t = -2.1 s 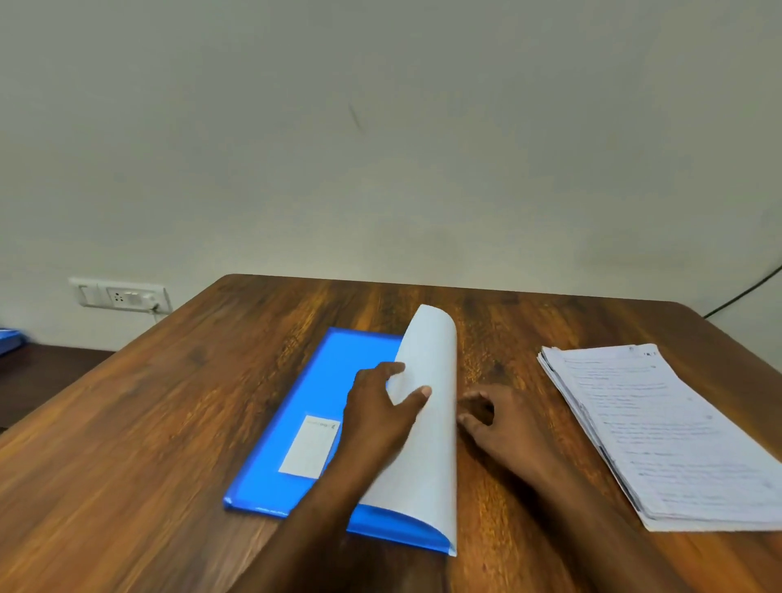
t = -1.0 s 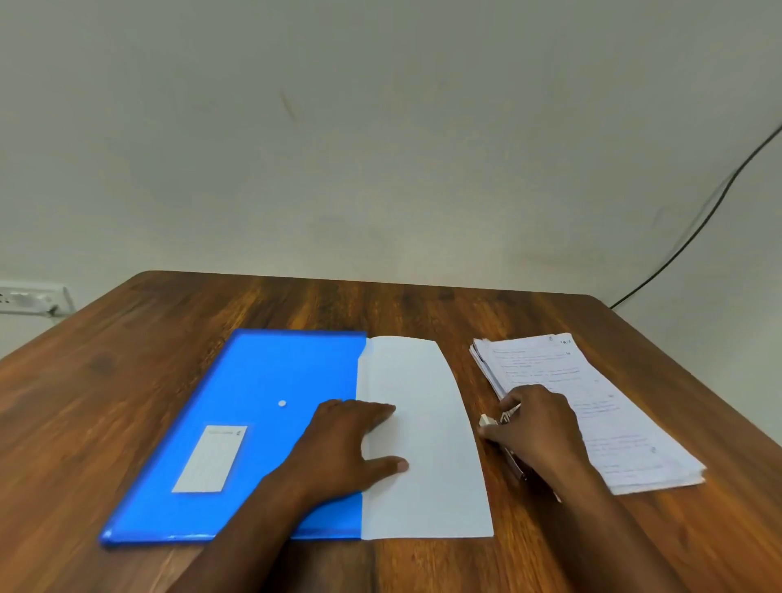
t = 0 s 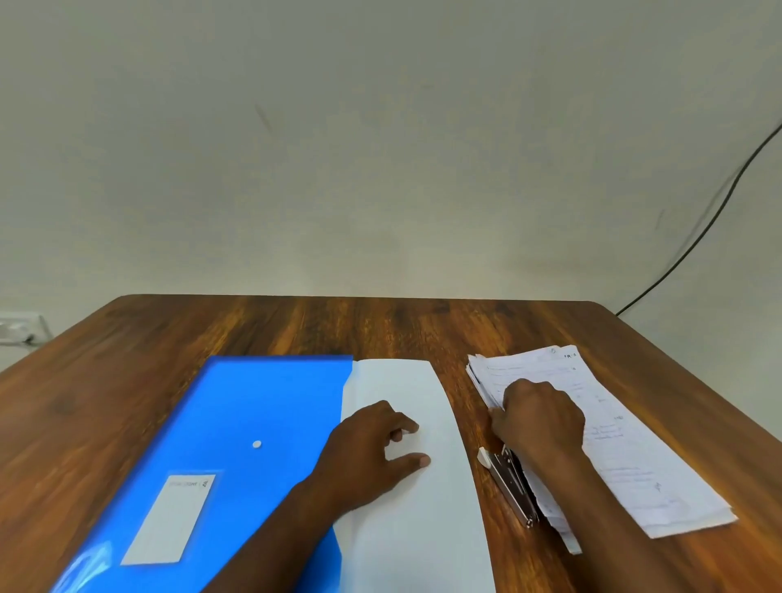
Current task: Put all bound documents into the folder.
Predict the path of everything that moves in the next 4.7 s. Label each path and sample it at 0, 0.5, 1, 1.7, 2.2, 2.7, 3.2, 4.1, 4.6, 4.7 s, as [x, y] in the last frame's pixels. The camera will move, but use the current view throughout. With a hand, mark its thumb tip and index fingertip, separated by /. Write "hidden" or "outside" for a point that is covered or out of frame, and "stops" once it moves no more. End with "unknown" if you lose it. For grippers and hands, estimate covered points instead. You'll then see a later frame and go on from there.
blue plastic folder with white flap: [287, 471] [289, 469] [304, 445] stops
stack of stapled paper documents: [589, 434] [584, 443] [577, 443] [568, 444] [574, 450] [571, 459] [571, 456] [580, 453] [586, 460] [586, 461]
left hand: [431, 455]/[417, 426] [438, 441]/[428, 415] [494, 383]/[476, 384] [492, 395]/[482, 386] [475, 391]/[489, 381] [486, 396]/[498, 386] [486, 394]/[497, 382] [492, 392]/[492, 381] [497, 404]/[498, 395] [496, 407]/[499, 396]
right hand: [490, 405]/[507, 409] [508, 391]/[527, 403] [544, 386]/[584, 376] [571, 375]/[574, 361] [600, 382]/[580, 368] [581, 389]/[592, 381] [577, 387]/[590, 375] [620, 378]/[622, 369] [623, 354]/[629, 379] [619, 375]/[621, 386]

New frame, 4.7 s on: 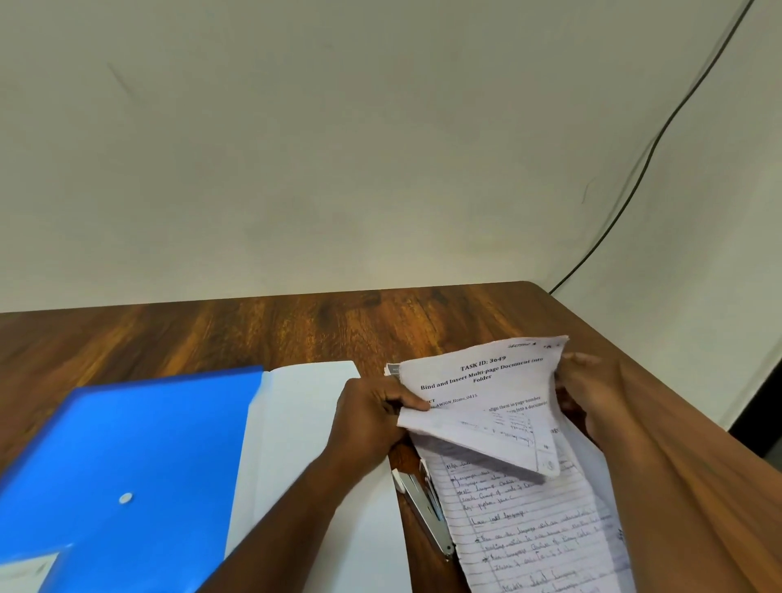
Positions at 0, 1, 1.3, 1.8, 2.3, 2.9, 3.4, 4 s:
stack of stapled paper documents: [513, 465] [507, 449] [503, 449] [490, 445] [488, 416] [458, 328] [462, 304] [462, 306]
left hand: [421, 412]/[423, 400] [428, 408]/[421, 387] [420, 397]/[411, 387] [404, 387]/[392, 375] [401, 367]/[391, 364] [389, 300]/[395, 296] [408, 306]/[407, 310] [417, 326]/[413, 316]
right hand: [547, 362]/[549, 374] [548, 348]/[542, 333] [548, 348]/[535, 336] [542, 345]/[538, 338] [509, 381]/[510, 356] [497, 290]/[514, 277] [494, 295]/[502, 290] [477, 315]/[492, 301]

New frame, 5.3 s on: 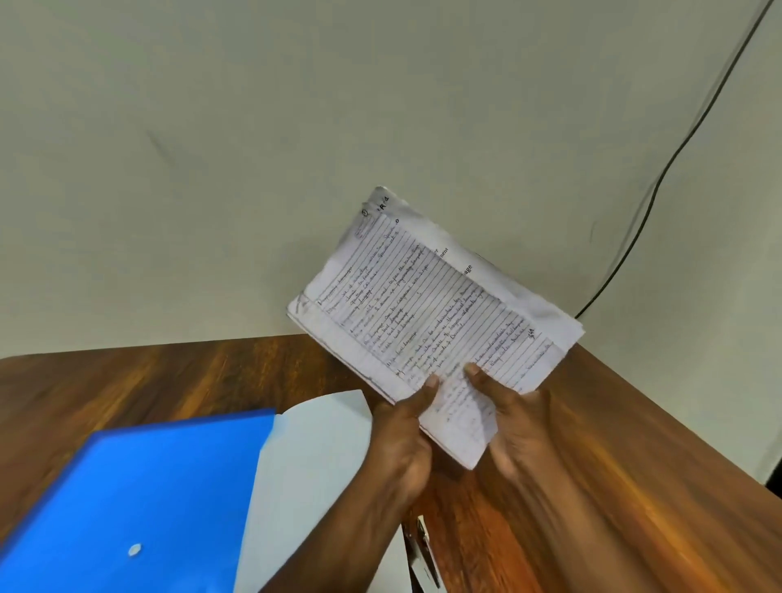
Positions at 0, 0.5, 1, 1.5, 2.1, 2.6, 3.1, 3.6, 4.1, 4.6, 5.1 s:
stack of stapled paper documents: [434, 320] [492, 349] [500, 365] [495, 381] [493, 374] [494, 368] [491, 360] [446, 515] [437, 509] [425, 495] [411, 499]
left hand: [447, 384]/[424, 353] [390, 386]/[389, 369] [381, 427]/[392, 392] [409, 394]/[404, 371] [425, 400]/[410, 388] [417, 396]/[405, 384] [402, 383]/[399, 367] [363, 463]/[359, 451] [323, 441]/[346, 434] [296, 412]/[304, 414] [283, 388]/[292, 398]
right hand: [464, 378]/[482, 346] [540, 375]/[549, 355] [557, 387]/[559, 363] [552, 391]/[556, 362] [537, 391]/[546, 367] [530, 397]/[541, 371] [572, 388]/[556, 363] [533, 430]/[499, 407] [462, 458]/[432, 451] [446, 456]/[419, 433] [427, 461]/[408, 441]

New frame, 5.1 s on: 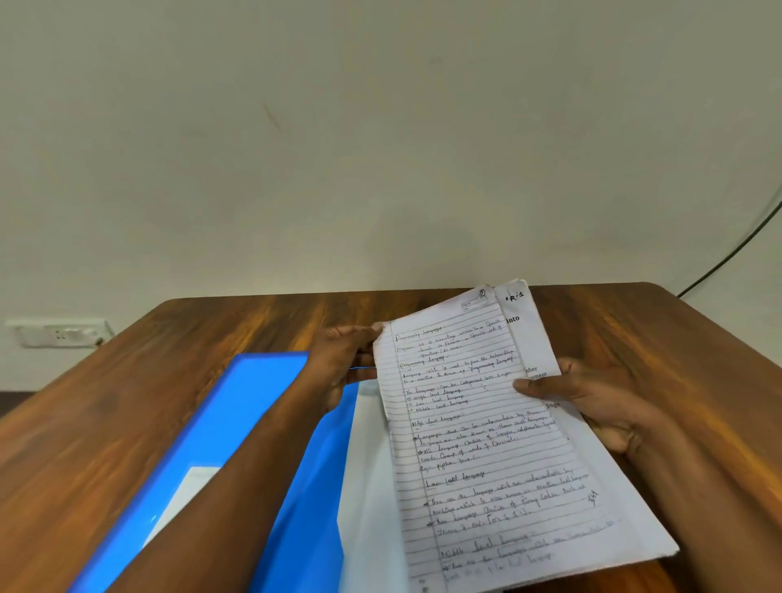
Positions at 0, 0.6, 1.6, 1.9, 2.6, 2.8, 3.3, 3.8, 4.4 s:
blue plastic folder with white flap: [305, 477] [305, 477] [266, 467] [264, 469] [263, 466] [272, 471] [279, 474] [276, 474] [271, 471]
stack of stapled paper documents: [495, 434] [481, 395] [466, 427] [465, 428] [441, 433] [428, 438] [405, 450] [404, 467] [390, 451]
left hand: [379, 328]/[387, 338] [405, 436]/[410, 432] [337, 448]/[309, 453] [353, 438]/[313, 439] [312, 413]/[301, 440] [327, 416]/[316, 441] [343, 419]/[339, 450] [355, 422]/[343, 450] [365, 468]/[341, 462]
right hand: [513, 400]/[494, 384] [518, 373]/[505, 355] [495, 405]/[476, 386] [495, 405]/[477, 387] [477, 409]/[460, 395] [466, 415]/[450, 399] [430, 432]/[423, 407] [463, 429]/[452, 429] [432, 434]/[429, 427]

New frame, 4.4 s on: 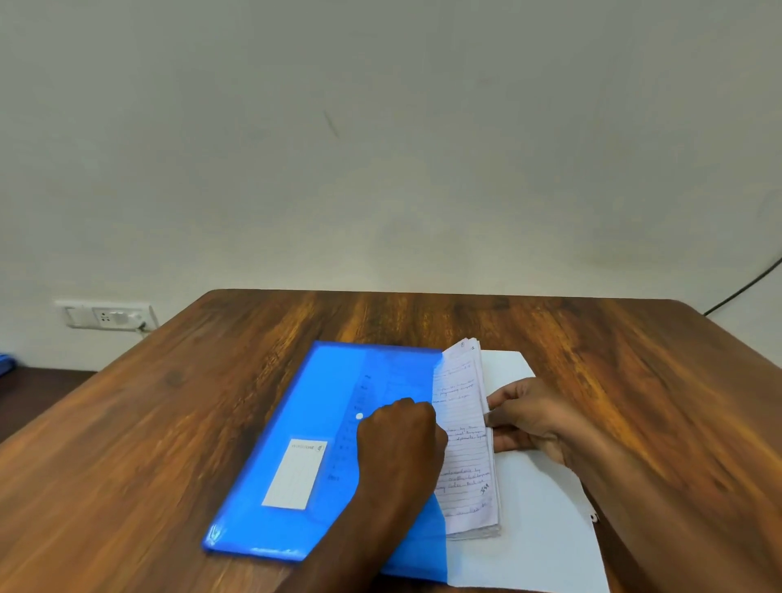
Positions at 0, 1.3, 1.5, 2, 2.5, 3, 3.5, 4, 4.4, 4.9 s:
blue plastic folder with white flap: [360, 445] [352, 447] [351, 446] [358, 451] [357, 447] [358, 449] [370, 450] [361, 447] [343, 458] [306, 469]
stack of stapled paper documents: [450, 438] [413, 436] [404, 431] [319, 431] [310, 428] [315, 432] [321, 511] stops
left hand: [426, 452]/[415, 443] [429, 462]/[418, 452] [433, 464]/[420, 455] [441, 470]/[429, 459] [438, 433]/[425, 434] [443, 432]/[428, 439] [415, 431]/[406, 408] [371, 439]/[346, 399] [349, 444]/[305, 439] [369, 447]/[335, 449]
right hand: [487, 426]/[482, 419] [467, 423]/[471, 415] [450, 420]/[455, 413] [448, 425]/[440, 417] [433, 438]/[423, 421] [451, 426]/[443, 433] [478, 406]/[483, 407] [506, 446]/[542, 424] [481, 408]/[517, 364] [455, 403]/[454, 399]

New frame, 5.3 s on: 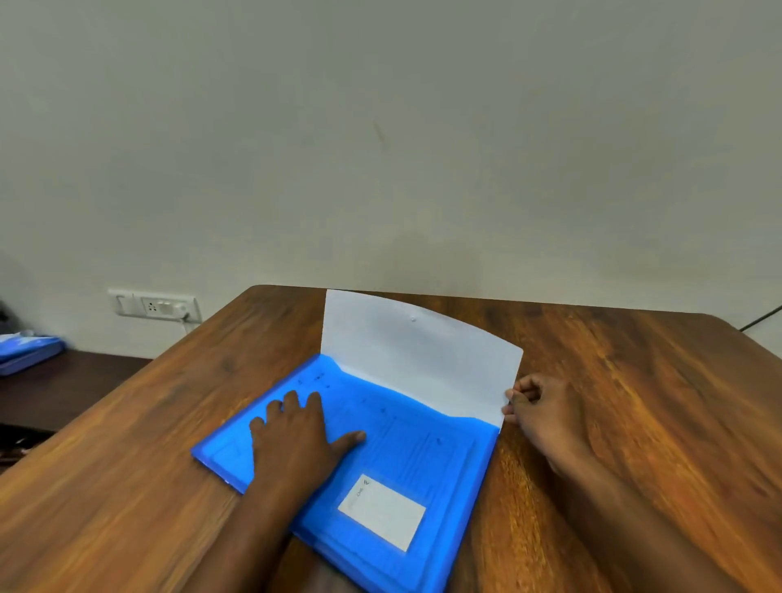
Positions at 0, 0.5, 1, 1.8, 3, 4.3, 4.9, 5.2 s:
blue plastic folder with white flap: [373, 452] [423, 458] [439, 454] [435, 469] [432, 471] [437, 469] [441, 469] [436, 460]
left hand: [364, 427]/[317, 403] [369, 431]/[337, 438] [379, 381]/[356, 317] [417, 419]/[424, 418] [417, 444]/[428, 436] [377, 400]/[362, 377] [348, 411]/[313, 408] [348, 419]/[315, 406]
right hand: [510, 394]/[507, 394] [532, 369]/[533, 370] [508, 357]/[518, 349] [444, 423]/[433, 419] [442, 455]/[435, 450] [466, 429]/[476, 416] [498, 439]/[543, 430] [516, 426]/[545, 407]

